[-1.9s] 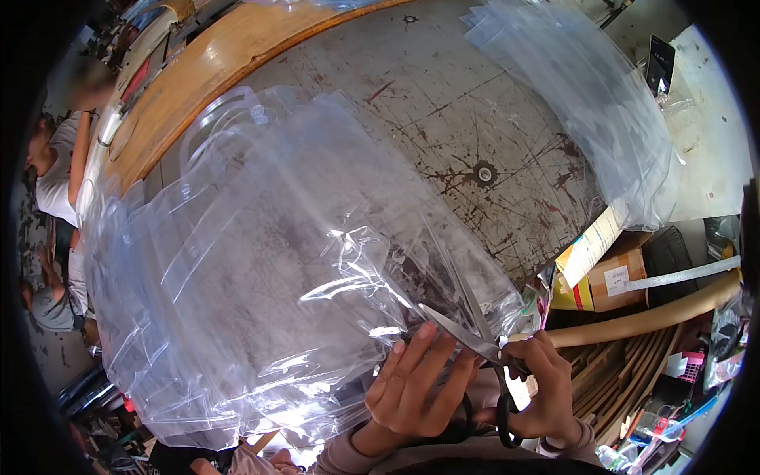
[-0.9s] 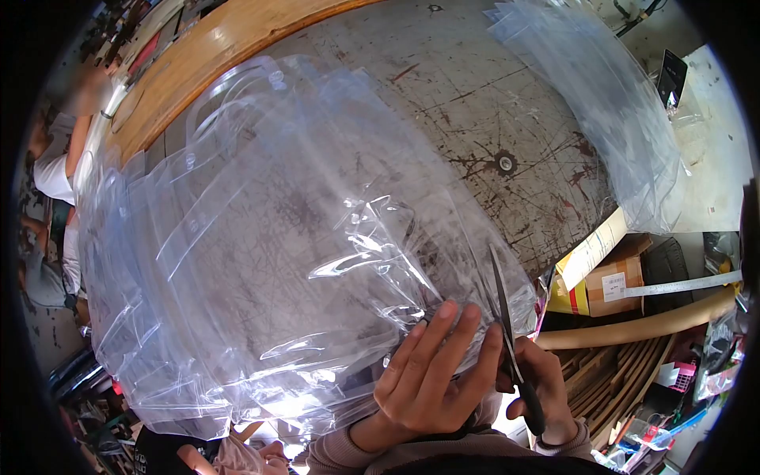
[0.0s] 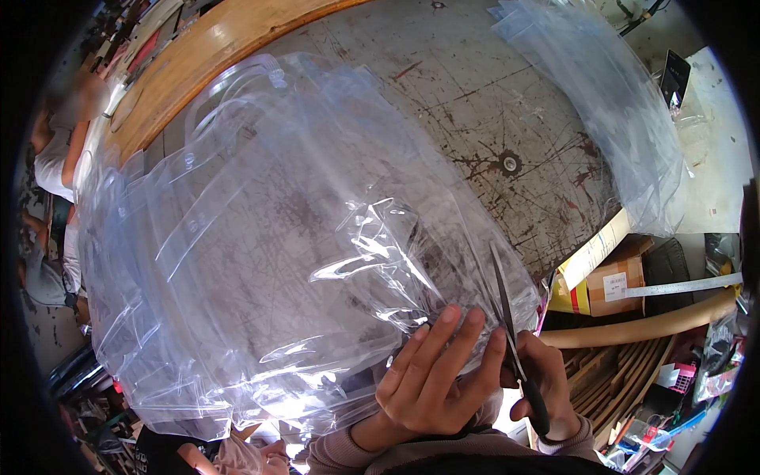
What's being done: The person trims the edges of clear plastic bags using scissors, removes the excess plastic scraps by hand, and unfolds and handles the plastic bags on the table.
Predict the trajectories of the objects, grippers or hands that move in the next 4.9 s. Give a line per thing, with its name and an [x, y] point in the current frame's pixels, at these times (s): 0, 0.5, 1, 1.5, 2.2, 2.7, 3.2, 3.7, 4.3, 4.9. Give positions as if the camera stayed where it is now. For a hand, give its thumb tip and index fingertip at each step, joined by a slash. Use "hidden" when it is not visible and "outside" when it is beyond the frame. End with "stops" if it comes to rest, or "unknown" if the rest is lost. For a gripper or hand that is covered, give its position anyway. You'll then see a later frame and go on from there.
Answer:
black-handled scissors: [513, 342] [509, 339] [509, 336] [557, 175] [546, 127] [547, 127] [547, 126] [544, 128] [544, 126] [525, 154]
clear plastic bag with handles: [315, 240] [314, 238] [314, 240] [296, 255] [290, 246] [288, 247] [285, 246] [284, 247] [287, 245] [294, 241]
left hand: [483, 351]/[495, 336] [482, 352]/[495, 338] [484, 353]/[494, 340] [459, 371]/[460, 354] [472, 359]/[468, 347] [472, 361]/[465, 347] [474, 364]/[465, 344] [473, 365]/[466, 347] [473, 360]/[467, 348] [471, 356]/[453, 360]
right hand: [505, 423]/[500, 351] [500, 421]/[498, 345] [503, 419]/[500, 347] [554, 252]/[582, 200] [550, 202]/[571, 159] [547, 202]/[570, 160] [548, 204]/[571, 159] [550, 207]/[571, 160] [549, 204]/[571, 160] [548, 215]/[558, 179]

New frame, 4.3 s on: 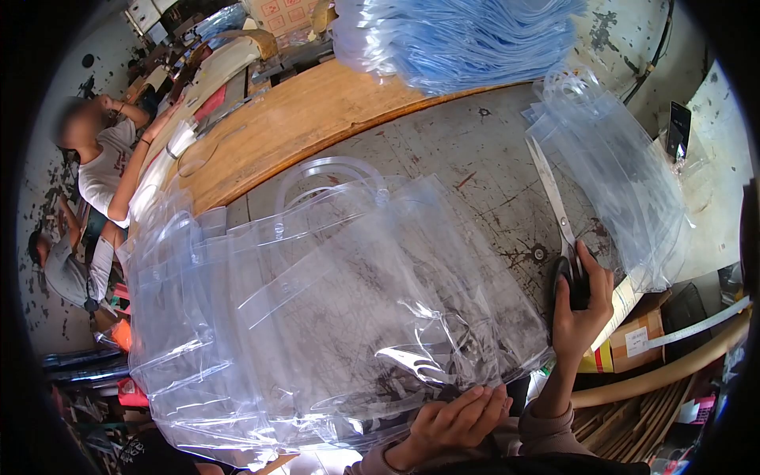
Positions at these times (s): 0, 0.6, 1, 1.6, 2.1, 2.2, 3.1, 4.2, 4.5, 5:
black-handled scissors: [563, 221] [549, 244] stops
clear plastic bag with handles: [363, 311] [373, 309] [370, 313] [371, 313] [371, 310] [370, 309] [378, 312] [388, 310] [397, 312] [410, 305]
left hand: [507, 402]/[504, 390] [506, 399]/[493, 399] [506, 406]/[481, 410] [501, 404]/[489, 405] [499, 405]/[500, 409] [497, 403]/[498, 408] [500, 414]/[496, 412] [448, 457]/[448, 451] [461, 448]/[467, 440] [450, 425]/[461, 431]
right hand: [566, 279]/[582, 245] [565, 288]/[572, 262] [517, 404]/[503, 391] [510, 402]/[504, 384] [510, 374]/[508, 359] [515, 353]/[513, 343] [660, 316]/[658, 310] [474, 419]/[465, 374] [484, 407]/[480, 356] [511, 396]/[507, 357]

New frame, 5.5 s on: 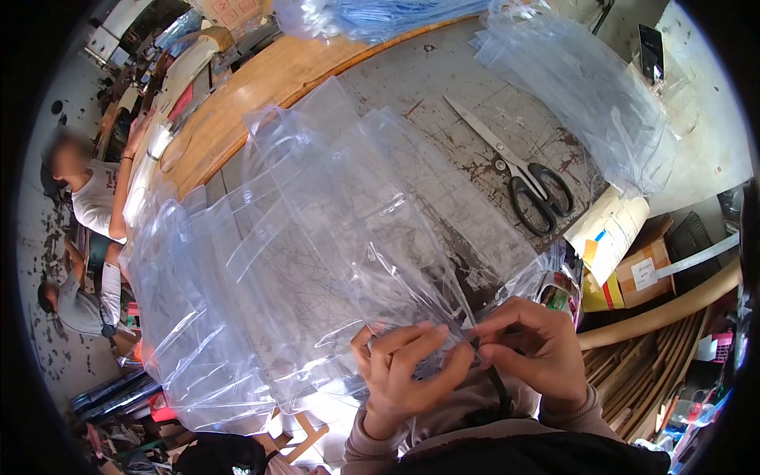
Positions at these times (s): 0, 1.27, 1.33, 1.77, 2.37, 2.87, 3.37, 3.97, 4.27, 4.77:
black-handled scissors: [511, 159] [511, 159] [511, 159] [511, 159] [511, 159] [511, 159] [511, 159] [508, 158] [517, 160] [525, 320]
clear plastic bag with handles: [356, 232] [312, 238] [296, 247] [237, 419] [316, 281] [274, 267] [289, 266] [292, 262] [295, 260] [298, 256]
left hand: [446, 353]/[463, 356] [441, 364]/[440, 356] [441, 374]/[432, 361] [190, 467]/[159, 404] [436, 333]/[449, 288] [494, 434]/[500, 402] [444, 344]/[408, 293] [445, 334]/[412, 291] [439, 330]/[423, 304] [442, 325]/[447, 323]
right hand: [484, 353]/[477, 328] [429, 337]/[415, 302] [427, 345]/[411, 312] outside [445, 322]/[436, 255] [420, 283]/[394, 237] [441, 332]/[438, 301] [539, 209]/[547, 179] [543, 194]/[545, 160] [485, 378]/[514, 321]

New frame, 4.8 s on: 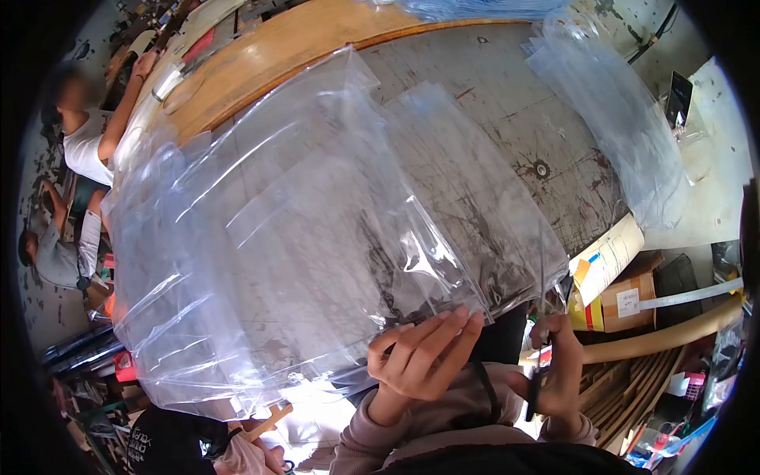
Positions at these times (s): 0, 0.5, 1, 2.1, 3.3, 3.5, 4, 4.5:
black-handled scissors: [543, 327] [500, 336] [500, 331] [497, 324] [492, 314] stops
right hand: [499, 381]/[532, 327] [478, 380]/[513, 335] [497, 396]/[494, 349] [485, 396]/[490, 336] [493, 388]/[491, 342] [492, 388]/[489, 340] [486, 382]/[490, 336] [487, 380]/[488, 326]

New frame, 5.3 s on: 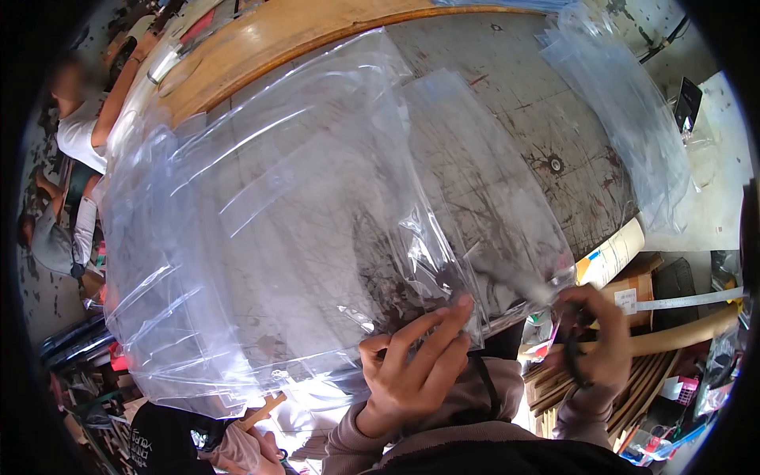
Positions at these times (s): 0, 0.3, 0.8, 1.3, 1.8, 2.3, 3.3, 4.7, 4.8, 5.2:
black-handled scissors: [549, 297] [574, 183] [565, 180] [564, 178] [564, 178] [564, 178] [564, 178] [564, 178] [565, 177] [596, 195]
clear plastic bag with handles: [315, 214] [314, 216] [318, 213] [316, 212] [324, 206] [319, 211] [293, 226] [335, 219] stops
left hand: [456, 340]/[459, 338] [456, 330]/[458, 302] [465, 335]/[457, 308] [465, 337]/[453, 311] [464, 331]/[459, 316] [462, 332]/[453, 327] [299, 280]/[359, 224] [456, 129]/[394, 101] [455, 129]/[393, 100] [458, 134]/[407, 112]
right hand: [550, 347]/[564, 296] [583, 241]/[602, 196] [584, 231]/[592, 197] [488, 313]/[486, 293] [500, 262]/[499, 249] outside [542, 263]/[571, 204] [592, 217]/[599, 188] [586, 226]/[594, 187] [602, 237]/[605, 181]

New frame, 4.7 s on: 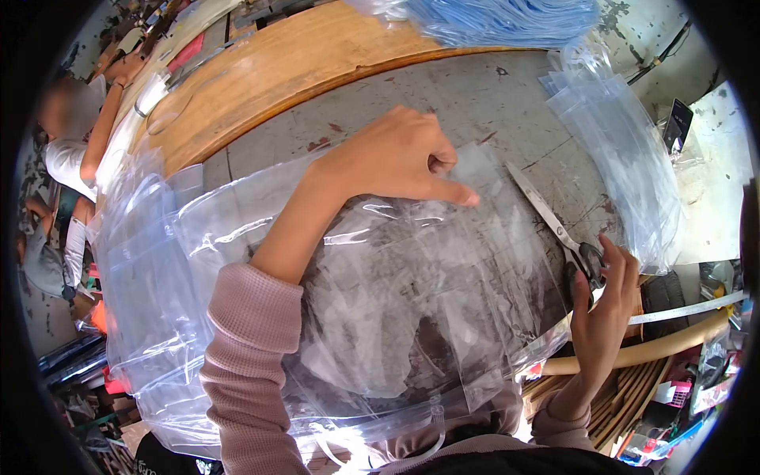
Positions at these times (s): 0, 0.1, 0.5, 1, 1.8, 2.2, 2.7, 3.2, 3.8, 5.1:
black-handled scissors: [563, 234] [563, 235] [590, 250] [527, 370] [514, 351] [513, 339] [513, 336] [510, 335] [511, 335] [511, 344]
left hand: [466, 200]/[404, 167] [465, 200]/[403, 167] [467, 202]/[417, 179] [468, 179]/[429, 166] [468, 169]/[435, 159] [469, 165]/[432, 158] [470, 159]/[428, 158] [470, 159]/[424, 160] [470, 157]/[421, 157] [451, 183]/[439, 164]
right hand: [586, 274]/[595, 248] [580, 278]/[590, 243] [594, 286]/[600, 236] [505, 428]/[532, 369] [491, 404]/[514, 340] [491, 392]/[514, 333] [502, 395]/[507, 337] [489, 397]/[510, 338] [490, 396]/[507, 341] [496, 406]/[496, 349]

